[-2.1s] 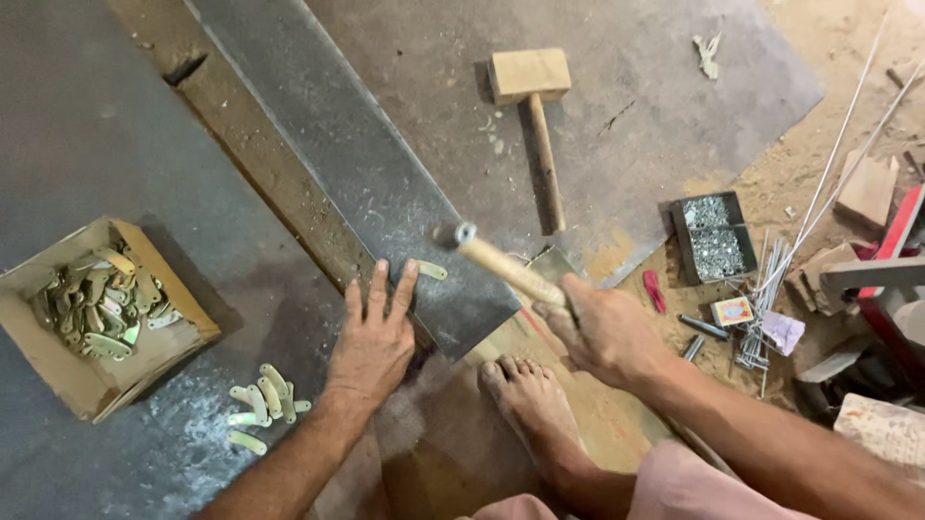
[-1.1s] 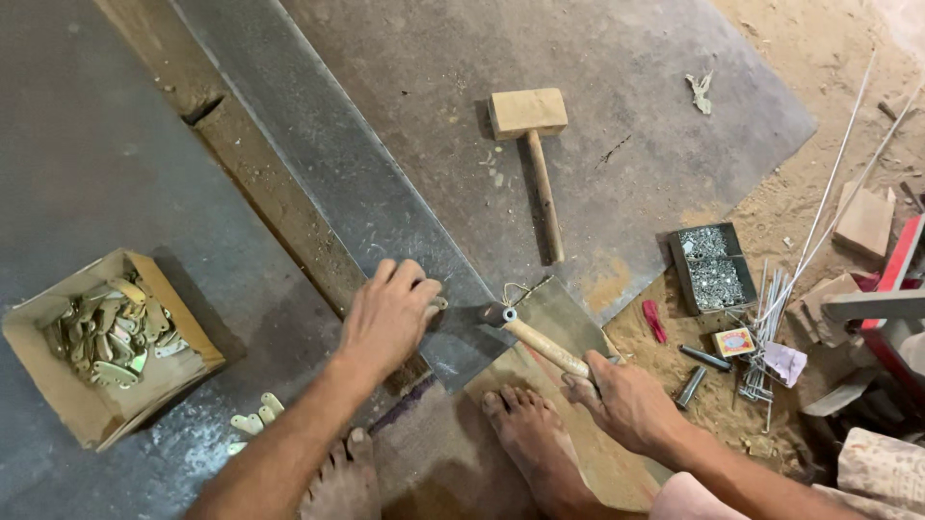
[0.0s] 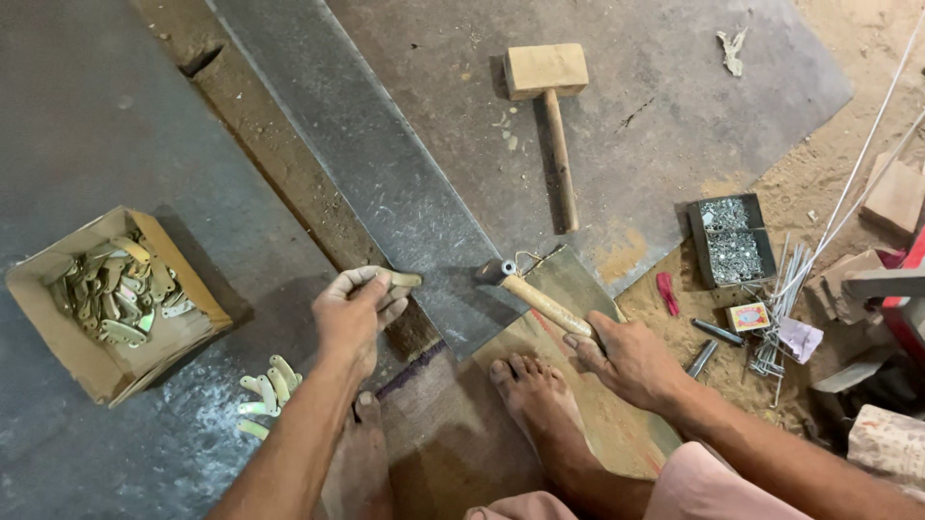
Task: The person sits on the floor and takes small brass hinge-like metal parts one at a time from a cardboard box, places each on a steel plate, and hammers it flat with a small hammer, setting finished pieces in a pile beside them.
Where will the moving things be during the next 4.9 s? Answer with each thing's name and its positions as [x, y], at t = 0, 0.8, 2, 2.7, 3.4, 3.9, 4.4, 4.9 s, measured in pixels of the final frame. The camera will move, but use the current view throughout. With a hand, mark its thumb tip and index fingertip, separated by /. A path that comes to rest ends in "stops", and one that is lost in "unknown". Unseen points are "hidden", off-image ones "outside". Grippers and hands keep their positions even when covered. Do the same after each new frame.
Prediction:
small steel hammer with wooden handle: [542, 303] [533, 317] hidden [527, 302] [520, 304] [543, 308] [493, 277] [536, 290]
small curved brass piece: hidden hidden hidden hidden [255, 283] [416, 256] [418, 255] [423, 261]
left hand: [389, 276]/[389, 274] [401, 277]/[398, 280] [115, 332]/[69, 307] [95, 349]/[114, 322] [231, 269]/[226, 258] [406, 253]/[387, 258] [409, 253]/[391, 260] [420, 262]/[406, 245]
right hand: [572, 340]/[589, 343] [546, 342]/[557, 320] [487, 372]/[490, 349] [551, 345]/[575, 338] [558, 343]/[574, 334] [551, 316]/[561, 304] [540, 315]/[562, 303] [561, 329]/[585, 326]

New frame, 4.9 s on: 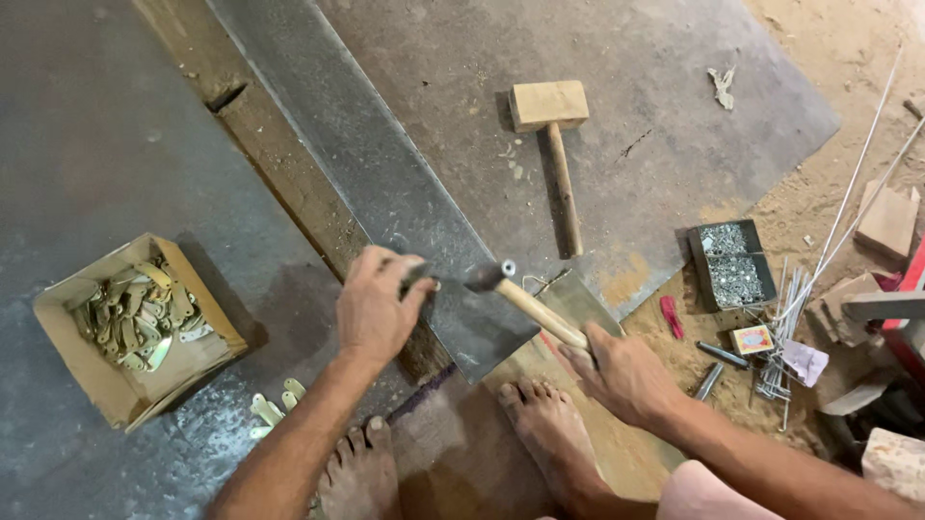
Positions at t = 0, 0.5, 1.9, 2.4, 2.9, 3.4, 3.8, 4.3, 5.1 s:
small steel hammer with wooden handle: [541, 313] [558, 296] [526, 274] [435, 209] [418, 228] [393, 200] [597, 231] [495, 312] [489, 351]
left hand: [428, 285]/[415, 269] [418, 270]/[402, 267] [377, 380]/[363, 368] [351, 359]/[341, 368] [334, 350]/[329, 366] [215, 331]/[201, 338] [198, 442]/[185, 409] outside [169, 288]/[146, 287]
right hand: [566, 352]/[590, 349] [592, 343]/[604, 340] [546, 293]/[550, 285] [446, 266]/[449, 242] [446, 261]/[453, 250] [414, 245]/[425, 233] [566, 268]/[571, 259] [479, 368]/[494, 344] [485, 402]/[488, 382]

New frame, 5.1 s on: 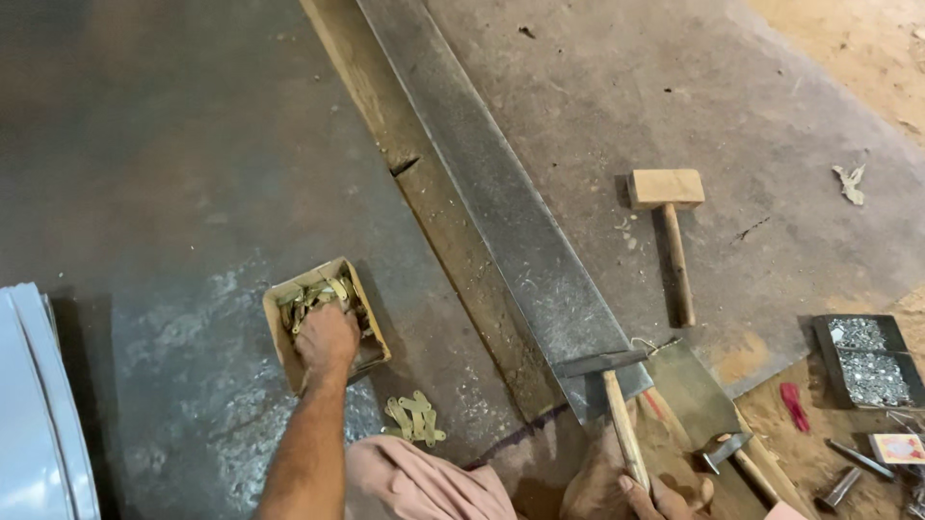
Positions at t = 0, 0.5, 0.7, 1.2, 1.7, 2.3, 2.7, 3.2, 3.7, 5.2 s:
small steel hammer with wooden handle: [622, 423] [662, 392] [689, 397] [688, 393] [668, 391] [686, 404] [652, 406] [711, 407] [654, 419] [650, 412]
small curved brass piece: hidden [571, 368] [591, 364] [592, 365] [592, 366] [589, 366] [579, 369] [583, 368] [464, 426] hidden
left hand: [356, 309]/[338, 306] [554, 368]/[553, 356] [582, 362]/[575, 345] [581, 358]/[560, 360] [581, 358]/[561, 358] [581, 355]/[575, 348] [569, 363]/[547, 364] [572, 362]/[548, 362] [465, 403]/[461, 387] [433, 348]/[431, 345]
right hand: [615, 478]/[618, 458] [697, 455]/[708, 453] [721, 445]/[741, 456] [705, 439]/[724, 440] [699, 440]/[724, 443] [713, 453]/[737, 463] [689, 455]/[715, 453] [715, 462]/[739, 439] [669, 452]/[674, 487] [659, 453]/[659, 477]

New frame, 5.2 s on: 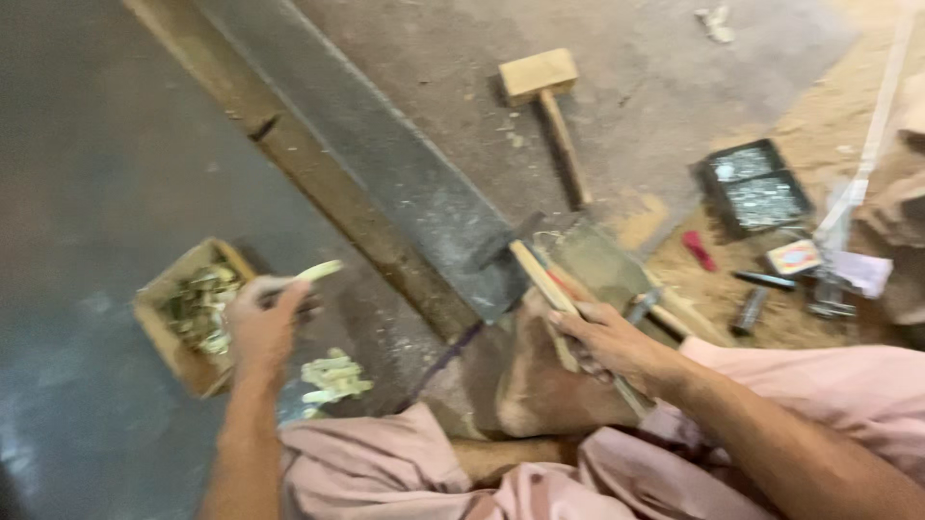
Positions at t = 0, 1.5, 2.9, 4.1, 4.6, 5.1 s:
small steel hammer with wooden handle: [542, 280] [542, 266] [840, 142] [552, 230] [564, 264] [563, 171]
small curved brass piece: [318, 272] [477, 263] hidden [473, 262] [401, 328] [352, 353]
left hand: [307, 284]/[306, 282] [467, 257]/[437, 262] [478, 266]/[470, 257] [460, 258]/[427, 256] [388, 318]/[389, 318] [253, 334]/[236, 325]
right hand: [558, 316]/[564, 339] [581, 302]/[603, 292] [624, 189]/[625, 178] [598, 286]/[613, 287] [597, 300]/[622, 304] [552, 202]/[535, 192]

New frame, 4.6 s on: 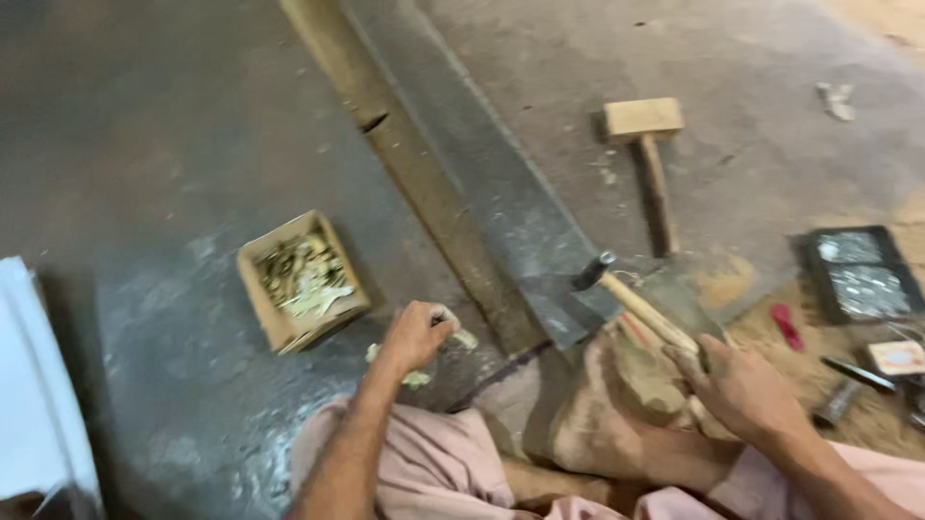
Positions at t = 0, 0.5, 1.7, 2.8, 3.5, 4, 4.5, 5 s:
small steel hammer with wooden handle: [643, 311] [688, 220] [633, 296] [649, 317] [628, 303] [663, 298] [648, 306] [650, 310]
small curved brass piece: [462, 337] [412, 348] stops
small curved brass piece: hidden hidden [556, 288] hidden [548, 294] [549, 295] [440, 347] [373, 349]
left hand: [455, 325]/[454, 324] [325, 310]/[311, 298] [546, 282]/[534, 276] [565, 291]/[560, 278] [545, 284]/[520, 292] [544, 285]/[520, 294] [442, 328]/[437, 316] [300, 307]/[303, 303]
right hand: [674, 356]/[698, 366] [667, 247]/[653, 235] [669, 342]/[687, 338] [679, 362]/[708, 368] [670, 352]/[693, 348] [678, 348]/[693, 343] [671, 354]/[694, 356] [670, 361]/[690, 355]

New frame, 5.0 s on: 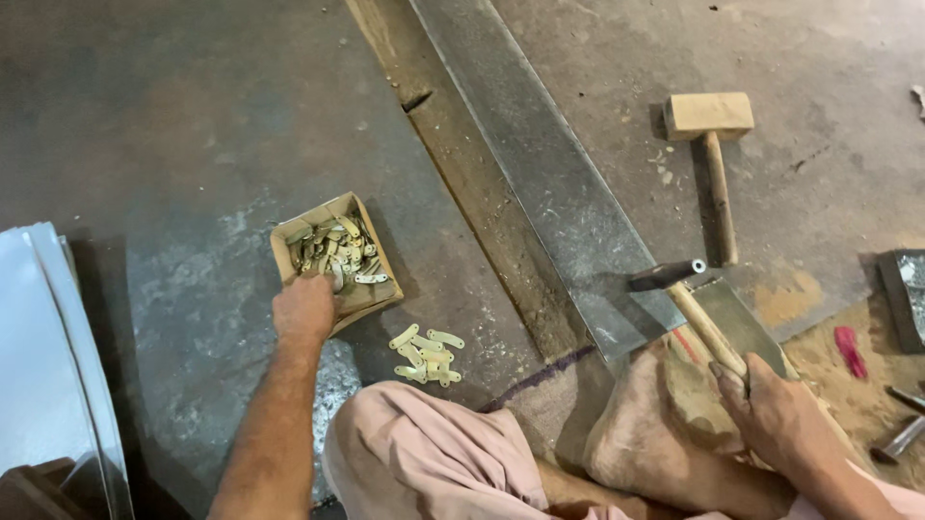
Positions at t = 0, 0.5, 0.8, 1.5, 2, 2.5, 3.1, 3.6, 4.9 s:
small steel hammer with wooden handle: [704, 324] [689, 322] [725, 321] [686, 336] [719, 313] outside [729, 315] [770, 336] [696, 308]
small curved brass piece: hidden [470, 285] [591, 294] [596, 297] [599, 296] [610, 306] [602, 289] [602, 290] hidden
left hand: [331, 292]/[334, 288] [455, 273]/[455, 268] [573, 282]/[565, 281] [584, 288]/[545, 273] [589, 284]/[547, 267] [608, 313]/[611, 297] [588, 285]/[572, 280] [589, 284]/[574, 282] [401, 306]/[399, 299]
right hand: [724, 382]/[745, 376] [714, 373]/[735, 369] [761, 382]/[783, 393] [728, 385]/[760, 386] [743, 378]/[769, 380] [904, 322]/[878, 327] [768, 371]/[778, 368] [753, 350]/[766, 346] [717, 357]/[729, 363]

